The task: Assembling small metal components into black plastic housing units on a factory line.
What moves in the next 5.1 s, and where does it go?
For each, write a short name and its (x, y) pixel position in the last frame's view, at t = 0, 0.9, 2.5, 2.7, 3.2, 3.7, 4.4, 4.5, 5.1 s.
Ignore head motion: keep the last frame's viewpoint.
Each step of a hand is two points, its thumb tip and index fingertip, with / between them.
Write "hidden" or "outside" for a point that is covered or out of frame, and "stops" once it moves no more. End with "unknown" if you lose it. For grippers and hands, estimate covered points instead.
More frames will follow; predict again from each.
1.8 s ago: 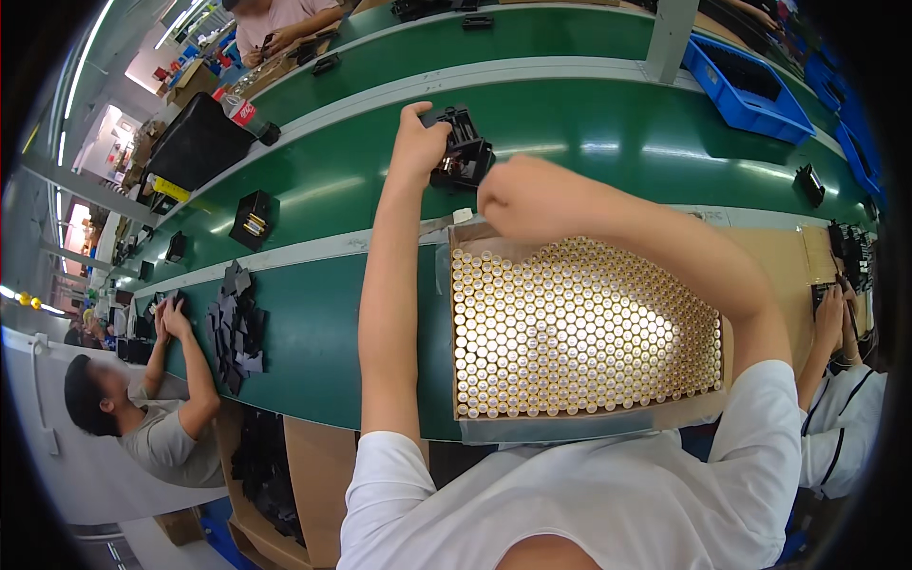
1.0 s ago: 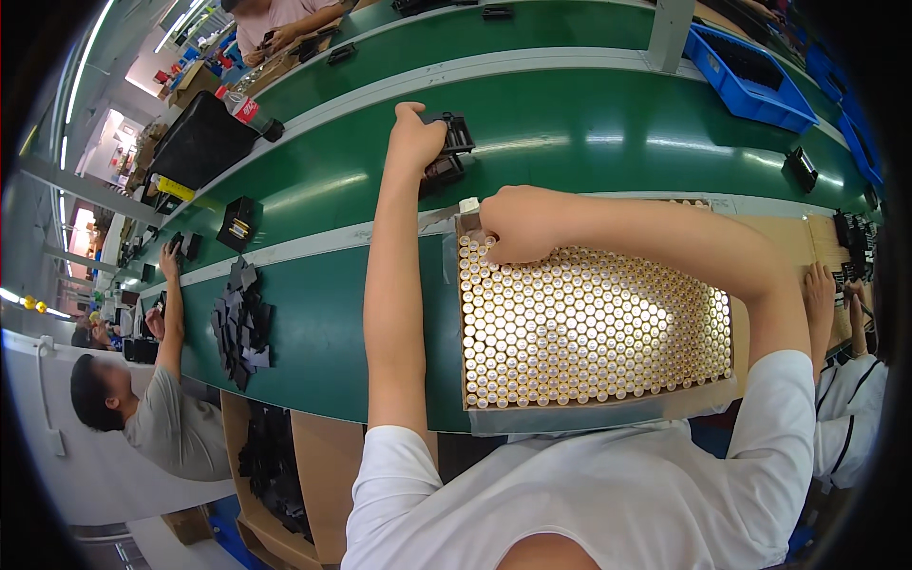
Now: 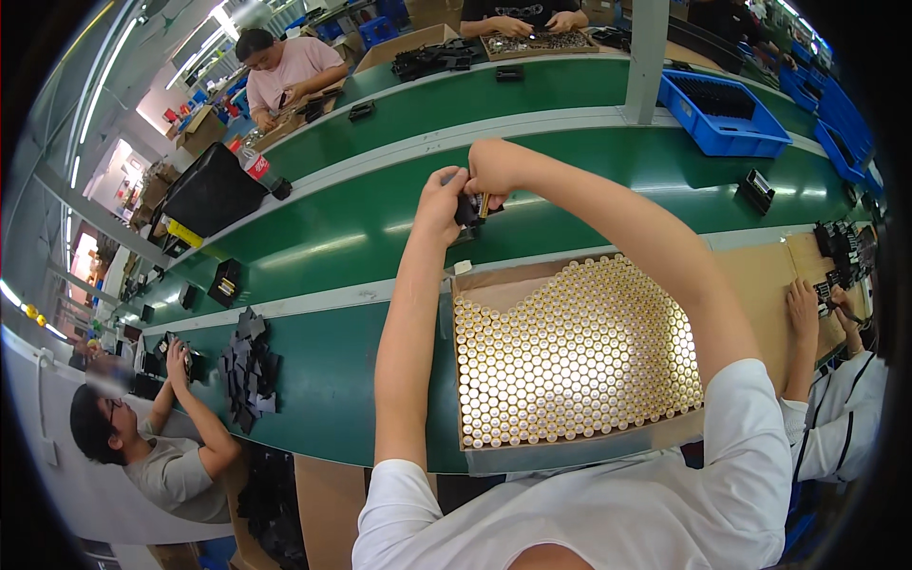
black plastic housing with hinged lid: (469, 211) (468, 201) (426, 215) (370, 237) stops
bunch of gold batteries: (484, 204) (468, 187) (436, 217) (427, 217) (400, 217) (368, 218) stops
bunch of gold batteries: hidden hidden hidden hidden hidden (579, 240) (703, 248) (709, 245) (717, 285)
left hand: (460, 170)/(461, 169) (470, 191)/(449, 158) (425, 201)/(407, 175) (420, 199)/(402, 175) (429, 195)/(413, 171) (479, 204)/(477, 179) (533, 514)/(519, 516) (534, 523)/(526, 526) (465, 463)/(462, 466)
right hand: (479, 189)/(490, 198) (485, 206)/(473, 186) (479, 286)/(484, 295) (478, 295)/(485, 304) (471, 302)/(480, 301) (584, 238)/(570, 236) (715, 247)/(705, 234) (722, 248)/(713, 235) (727, 288)/(713, 283)

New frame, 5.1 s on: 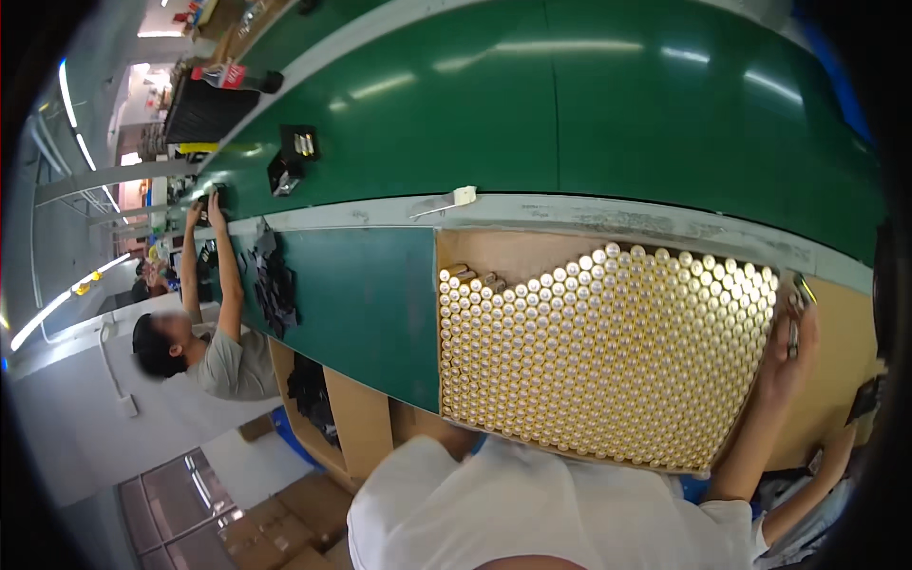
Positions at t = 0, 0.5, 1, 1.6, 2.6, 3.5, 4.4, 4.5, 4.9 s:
bunch of gold batteries: (798, 302) (812, 303) (793, 234) (796, 247) (798, 235) hidden (799, 269) (804, 272) (806, 282)
left hand: (477, 374)/(475, 374) (463, 358)/(458, 348) (489, 372)/(482, 348) outside outside (785, 340)/(785, 333) outside outside outside/(353, 537)
right hand: (805, 316)/(795, 295) (815, 316)/(803, 290) (813, 265)/(804, 249) (809, 262)/(801, 248) (806, 242)/(796, 230) (782, 251)/(774, 231) (806, 274)/(796, 248) (813, 278)/(803, 249) (816, 285)/(808, 253)

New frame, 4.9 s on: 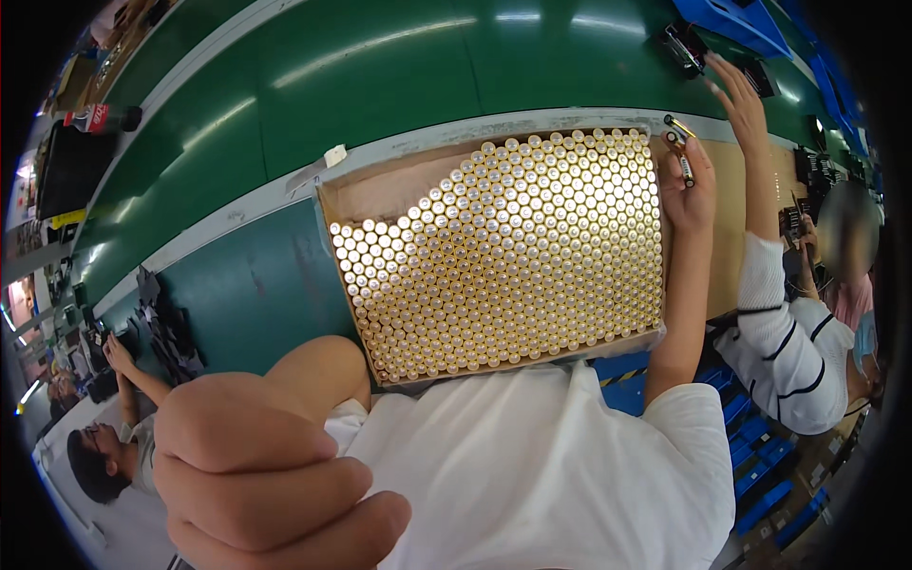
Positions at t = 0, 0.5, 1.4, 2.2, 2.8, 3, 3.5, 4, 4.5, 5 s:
black plastic housing with hinged lid: hidden hidden hidden hidden (646, 46) (646, 46) (646, 46) (646, 46) (593, 17) (629, 30)
bunch of gold batteries: (680, 145) (673, 145) (676, 141) (671, 141) (675, 147) (672, 143) (668, 140) (660, 143) (674, 136) (641, 55)
left hand: (394, 526)/(368, 477) (269, 438)/(281, 407) (209, 359)/(235, 362) (134, 458)/(189, 438) (368, 560)/(361, 537) (360, 552)/(359, 530) outside/(354, 537) (525, 37)/(533, 0) (585, 37)/(573, 3) outside
right hand: (690, 143)/(673, 122) (685, 140)/(669, 120) (687, 137)/(673, 122) (683, 138)/(669, 116) (683, 140)/(669, 120) (683, 139)/(669, 119) (680, 139)/(667, 117) (667, 134)/(655, 114) (685, 133)/(674, 113) (657, 45)/(642, 32)

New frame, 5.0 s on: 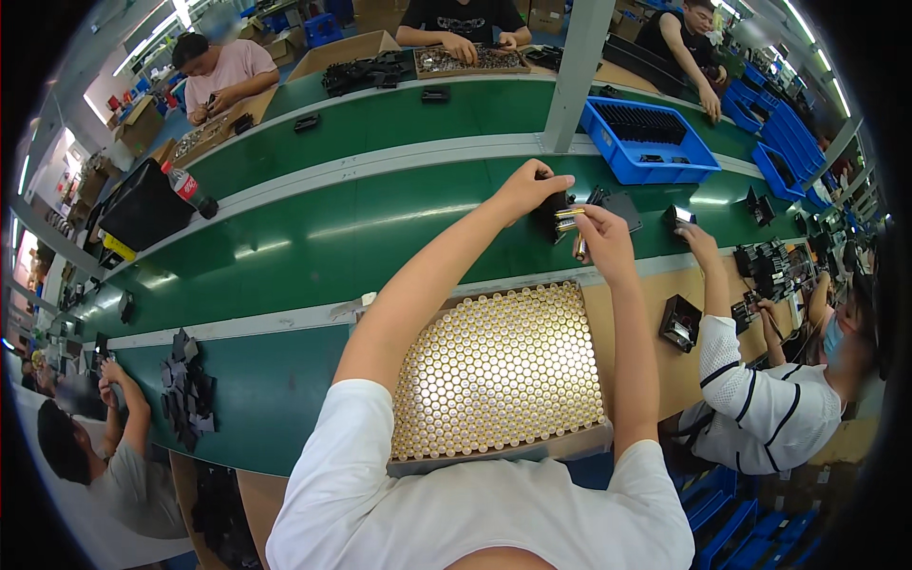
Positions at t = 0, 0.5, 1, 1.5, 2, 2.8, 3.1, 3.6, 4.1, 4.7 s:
black plastic housing with hinged lid: (553, 214) (559, 213) (532, 216) (490, 215) (436, 221) (363, 242) (326, 251) (311, 274) (266, 261) (266, 261)
black plastic housing with hinged lid: (621, 211) (621, 211) (621, 211) (621, 211) (621, 211) (621, 211) (621, 211) (621, 211) (621, 211) (381, 237)
bunch of gold batteries: (571, 228) (578, 215) (553, 217) (473, 212) (401, 220) (349, 238) (307, 247) (284, 251) (261, 256) (261, 256)
left hand: (569, 182)/(553, 180) (558, 182)/(555, 186) (538, 187)/(548, 196) (501, 188)/(496, 178) (466, 204)/(448, 175) (407, 224)/(396, 195) (383, 221)/(373, 198) (369, 208)/(349, 188) (387, 209)/(371, 187) (403, 229)/(377, 206)
right hand: (580, 218)/(572, 210) (576, 209)/(571, 213) (538, 198)/(546, 210) (517, 217)/(517, 202) (476, 223)/(472, 204) (419, 204)/(425, 201) (405, 226)/(401, 212) (394, 342)/(391, 340) (382, 350)/(388, 342) (407, 317)/(398, 304)

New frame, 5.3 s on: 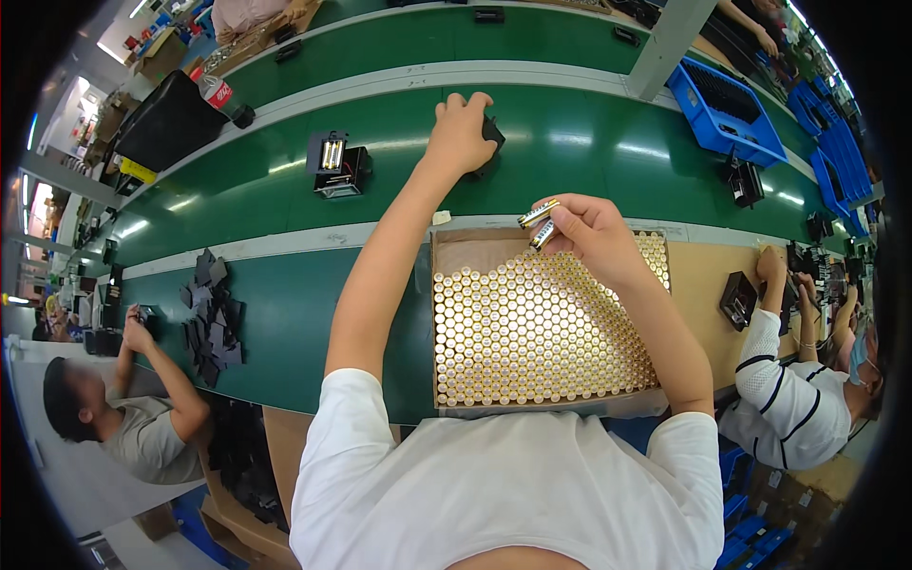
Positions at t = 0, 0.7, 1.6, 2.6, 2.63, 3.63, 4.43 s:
black plastic housing with hinged lid: (484, 145) (469, 165) (438, 155) (439, 146) (440, 146) (424, 141) (408, 143)
bunch of gold batteries: (540, 222) (611, 204) (511, 118) (385, 133) (383, 134) (369, 142) hidden
left hand: (485, 139)/(482, 105) (491, 126)/(485, 110) (431, 127)/(415, 111) (436, 122)/(412, 92) (437, 122)/(414, 92) (437, 128)/(416, 99) (435, 134)/(424, 102)
right hand: (552, 208)/(533, 209) (563, 204)/(544, 203) (454, 120)/(463, 137) (457, 144)/(452, 111) (457, 144)/(452, 110) (472, 260)/(469, 261) (451, 129)/(452, 128)

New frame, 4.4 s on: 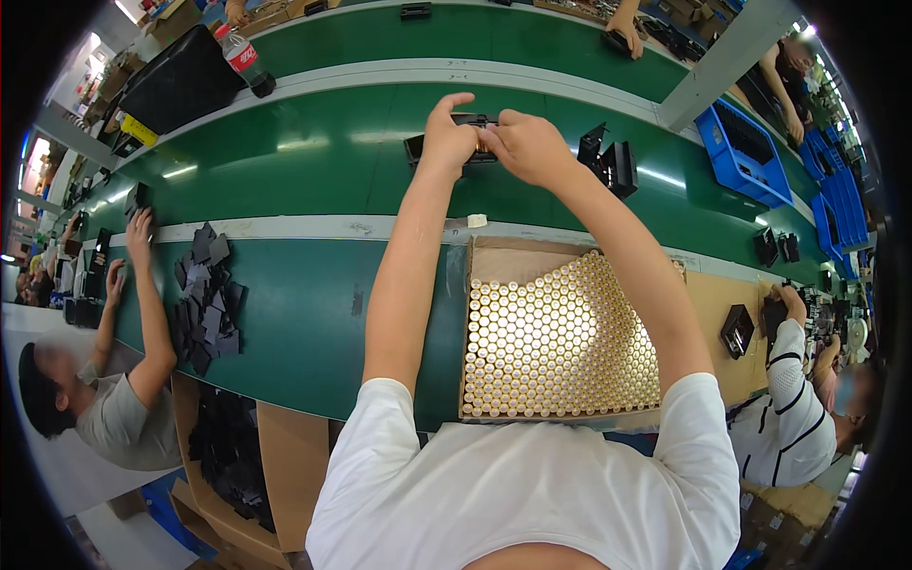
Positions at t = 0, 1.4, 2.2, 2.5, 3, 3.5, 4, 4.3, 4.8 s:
black plastic housing with hinged lid: (467, 141) (388, 140) stops
black plastic housing with hinged lid: (610, 161) (520, 143) (527, 167) (513, 167) (496, 167) (544, 160) (549, 164) (536, 158) (529, 156)
bunch of gold batteries: hidden hidden (564, 211) (580, 191) (576, 187) (572, 162) (549, 160) (543, 152) (534, 141)
left hand: (476, 135)/(468, 100) (484, 143)/(489, 107) (516, 145)/(513, 128) (529, 133)/(515, 121) (505, 152)/(511, 141) (521, 142)/(517, 136) (534, 134)/(526, 122) (532, 130)/(517, 113) (542, 149)/(521, 111)
right hand: (496, 132)/(495, 131) (553, 285)/(543, 280) (579, 211)/(567, 196) (591, 189)/(579, 179) (589, 184)/(576, 178) (579, 152)/(571, 160) (548, 148)/(550, 160) (554, 157)/(549, 151) (558, 167)/(549, 139)

